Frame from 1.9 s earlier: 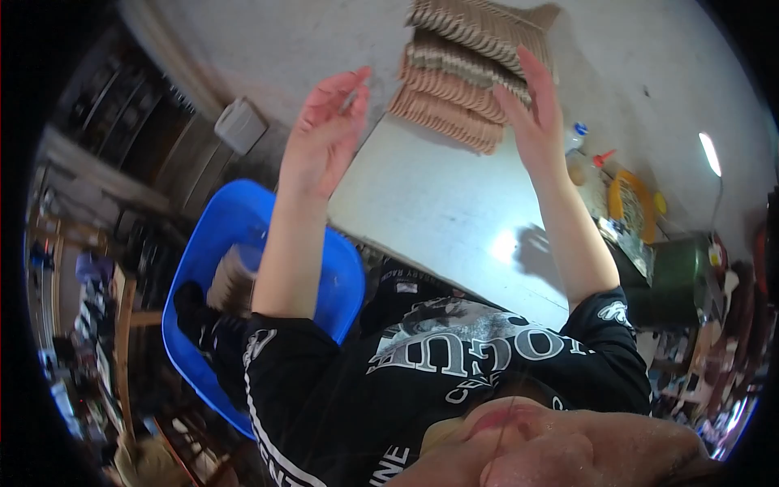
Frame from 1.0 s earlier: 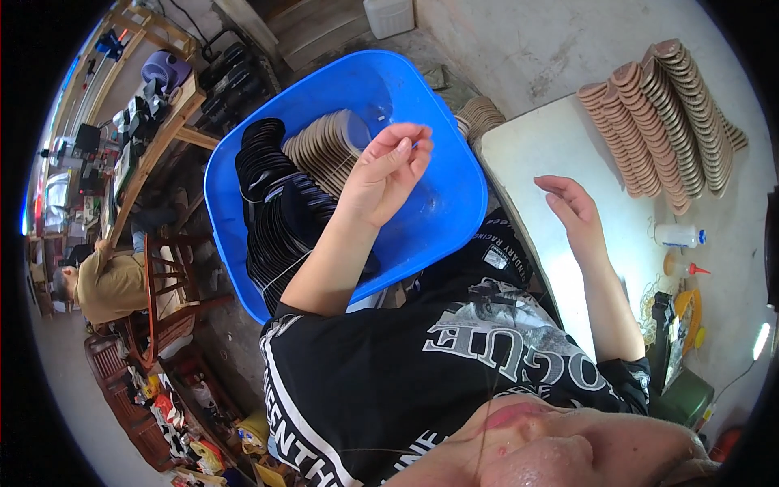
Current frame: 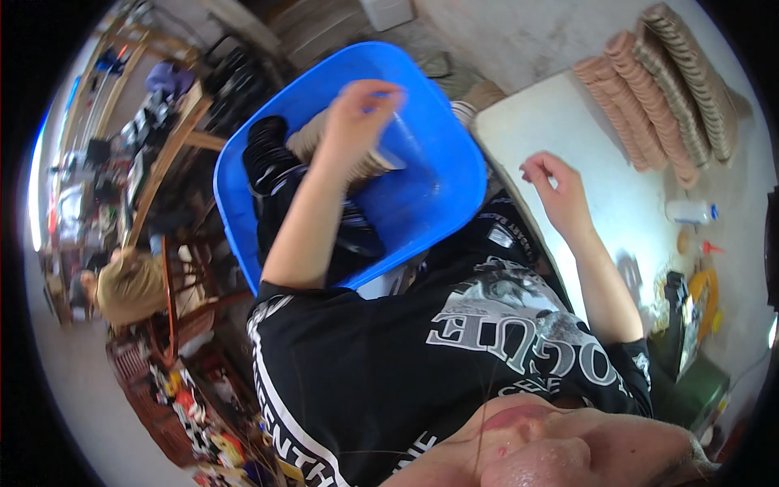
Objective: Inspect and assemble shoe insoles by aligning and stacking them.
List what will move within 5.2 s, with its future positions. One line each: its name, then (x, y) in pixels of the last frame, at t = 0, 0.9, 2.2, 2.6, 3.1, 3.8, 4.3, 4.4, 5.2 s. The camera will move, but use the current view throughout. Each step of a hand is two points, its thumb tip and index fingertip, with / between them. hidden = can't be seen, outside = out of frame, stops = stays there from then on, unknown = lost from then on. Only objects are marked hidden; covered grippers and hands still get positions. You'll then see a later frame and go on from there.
stack of dark-edged insoles: (341, 239) (316, 243) (351, 208) (369, 168) (387, 154) (498, 133) (582, 200) (575, 197) (597, 190)
rubber band: hidden (306, 254) (376, 209) (404, 185) (423, 165) (572, 190) (590, 194) stops
pink insole with dark edge: hidden hidden hidden (375, 192) (384, 152) (487, 152) (567, 254) (568, 253) (577, 241)
left hand: (396, 100)/(395, 93) (252, 226)/(253, 243) (285, 229)/(305, 217) (307, 194)/(331, 168) (375, 162)/(391, 156) (454, 154)/(470, 147) (480, 258)/(485, 254) (486, 248)/(492, 241) (546, 256)/(578, 191)
right hand: (525, 173)/(527, 174) (442, 217)/(438, 210) (391, 205)/(411, 176) (414, 160)/(409, 162) (417, 176)/(425, 146) (578, 219)/(571, 152) (594, 251)/(634, 213) (580, 261)/(618, 236) (592, 246)/(589, 247)

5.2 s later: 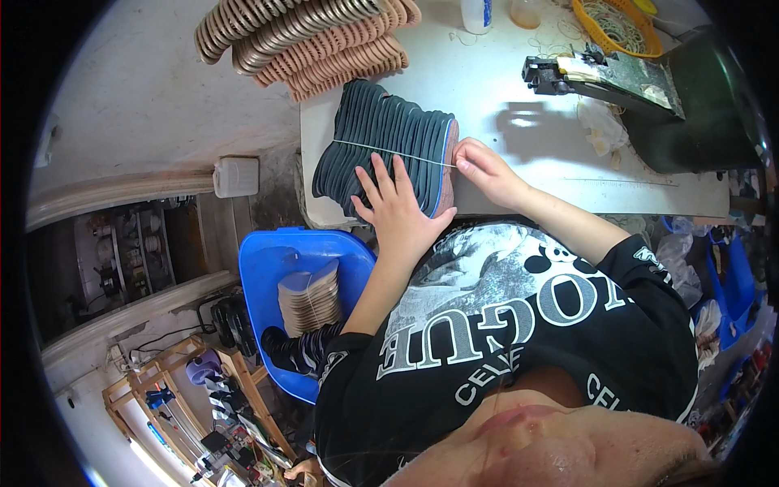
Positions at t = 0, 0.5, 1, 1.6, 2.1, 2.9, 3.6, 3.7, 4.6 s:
stack of dark-edged insoles: (385, 151) (385, 148) (393, 153) (387, 154) (397, 139) (368, 139) stops
rubber band: (397, 153) (365, 98) (429, 64) (460, 45) (460, 45) (460, 45) (460, 45) (460, 45) hidden
pink insole with dark edge: (448, 177) (450, 171) (447, 187) (453, 172) (475, 145) (438, 137) (442, 127) (446, 113) (536, 100)
left hand: (448, 214)/(392, 159) (445, 220)/(390, 164) (438, 235)/(388, 172) (456, 203)/(403, 150) (476, 165)/(450, 133) (406, 89)/(397, 81) (382, 88)/(382, 91) (367, 86)/(357, 88) (548, 62)/(529, 46)
right hand: (457, 165)/(462, 164) (399, 60)/(418, 66) (469, 43)/(473, 56) (443, 110)/(457, 79) (486, 157)/(487, 148) (449, 141)/(455, 120) (454, 150)/(447, 128) (467, 152)/(458, 134) (548, 105)/(547, 123)

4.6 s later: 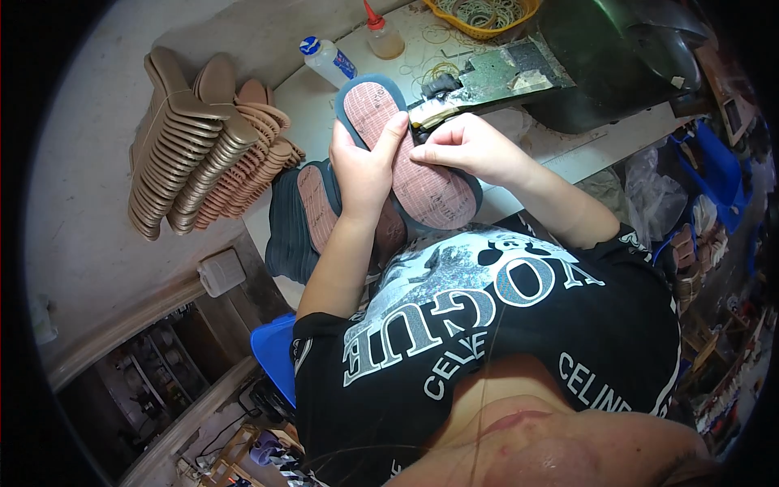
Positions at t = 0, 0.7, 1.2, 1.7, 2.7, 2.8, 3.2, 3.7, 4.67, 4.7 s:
pink insole with dark edge: (405, 158) (411, 152) (399, 150) (422, 135) (414, 128) (409, 123) (399, 123) (410, 167) (428, 135) (428, 134)
left hand: (400, 117)/(381, 106) (386, 97)/(375, 90) (405, 124)/(370, 99) (405, 75)/(387, 81) (408, 90)/(388, 58) (411, 121)/(406, 92) (407, 113)/(392, 104) (415, 111)/(397, 137) (396, 93)/(378, 120) (393, 90)/(374, 118)
right hand: (417, 158)/(426, 170) (440, 133)/(428, 151) (411, 158)/(420, 166) (450, 164)/(436, 154) (435, 136)/(417, 142) (432, 125)/(412, 133) (427, 117)/(415, 135) (438, 119)/(430, 131) (460, 187)/(451, 195) (459, 180)/(449, 189)

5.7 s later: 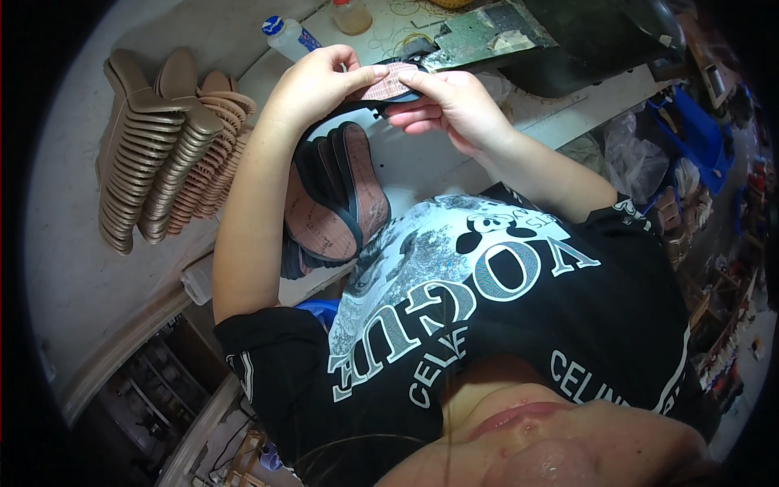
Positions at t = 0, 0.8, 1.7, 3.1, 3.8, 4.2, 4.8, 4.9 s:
stack of dark-edged insoles: (331, 201) (331, 201) (299, 205) (333, 199) stops
pink insole with dark edge: (375, 85) (450, 124) (423, 149) hidden hidden hidden hidden hidden
pink insole with dark edge: hidden hidden hidden (358, 164) (371, 117) (403, 106) (386, 92) (384, 93)
left hand: (382, 75)/(354, 84) (391, 72)/(374, 114) (365, 172)/(336, 160) (335, 136)/(327, 114) (378, 80)/(346, 66) (382, 49)/(351, 57) (373, 37)/(330, 34) (386, 58)/(358, 28)
right hand: (409, 69)/(392, 90) (475, 147)/(456, 138) (444, 169)/(447, 149) (371, 144)/(361, 158) (403, 152)/(401, 153) (443, 131)/(427, 131) (421, 120)/(404, 127) (415, 110)/(399, 121)

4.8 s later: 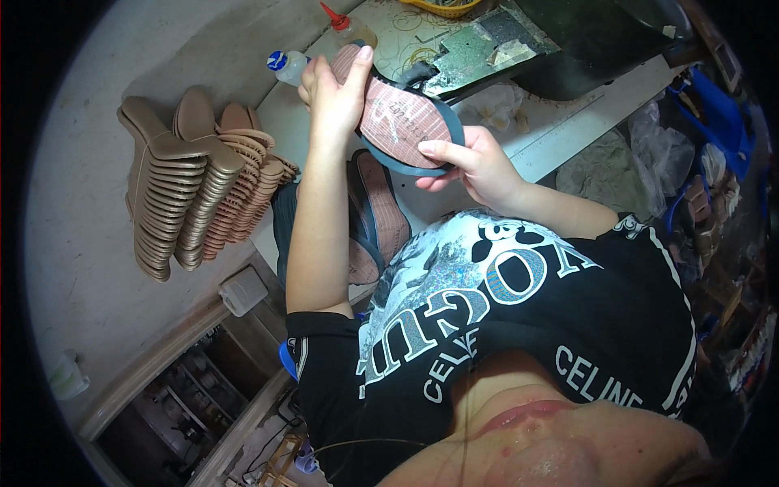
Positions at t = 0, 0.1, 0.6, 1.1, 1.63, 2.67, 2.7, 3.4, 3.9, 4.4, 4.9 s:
pink insole with dark edge: (394, 117) (392, 120) (379, 120) (370, 146) (435, 160) (395, 113) (392, 109) (380, 112) (410, 185) (448, 141) (422, 189)
left hand: (375, 62)/(335, 61) (390, 83)/(359, 54) (383, 109)/(361, 94) (381, 105)/(368, 113) (408, 110)/(391, 154) (351, 85)/(340, 121) (350, 82)/(326, 103) (395, 105)/(379, 111) (400, 105)/(378, 140) (384, 85)/(380, 133) (320, 160)/(344, 186)
right hand: (429, 145)/(415, 153) (422, 136)/(409, 147) (412, 103)/(398, 129) (411, 102)/(402, 129) (441, 166)/(438, 166) (434, 142)/(422, 165) (431, 137)/(418, 161) (414, 102)/(402, 130) (418, 100)/(410, 120) (481, 145)/(464, 146) (450, 197)/(441, 187)

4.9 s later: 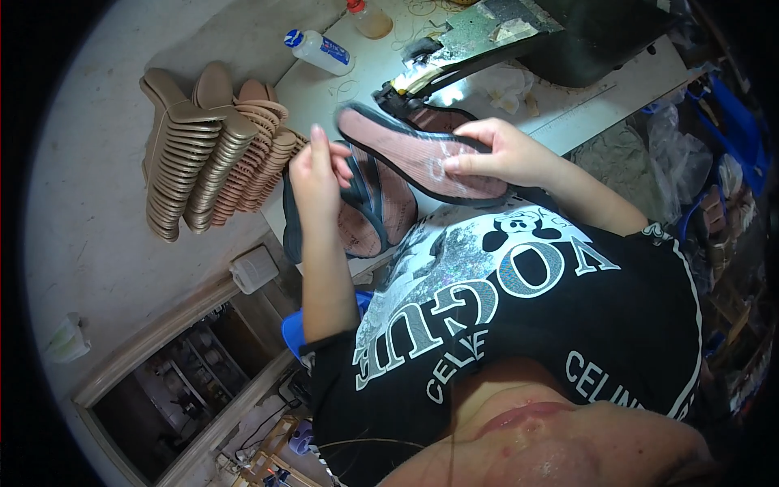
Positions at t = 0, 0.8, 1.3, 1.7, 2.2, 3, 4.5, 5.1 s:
pink insole with dark edge: (420, 156) (405, 134) (364, 121) stops
pink insole with dark edge: hidden (361, 166) (431, 166) (412, 134) (412, 111) (402, 96) (443, 129) (415, 105)
left hand: (327, 129)/(349, 156) (370, 179)/(349, 176) (410, 142)/(411, 126) (424, 122)/(396, 110) (386, 69)/(362, 75) (377, 57)/(347, 47) (416, 94)/(415, 135) (384, 77)/(378, 103)
right hand: (449, 167)/(442, 159) (426, 176)/(419, 143) (455, 168)/(449, 177) (439, 156)/(454, 160) (447, 132)/(431, 133) (426, 119)/(415, 133) (442, 119)/(438, 127) (454, 161)/(449, 169)

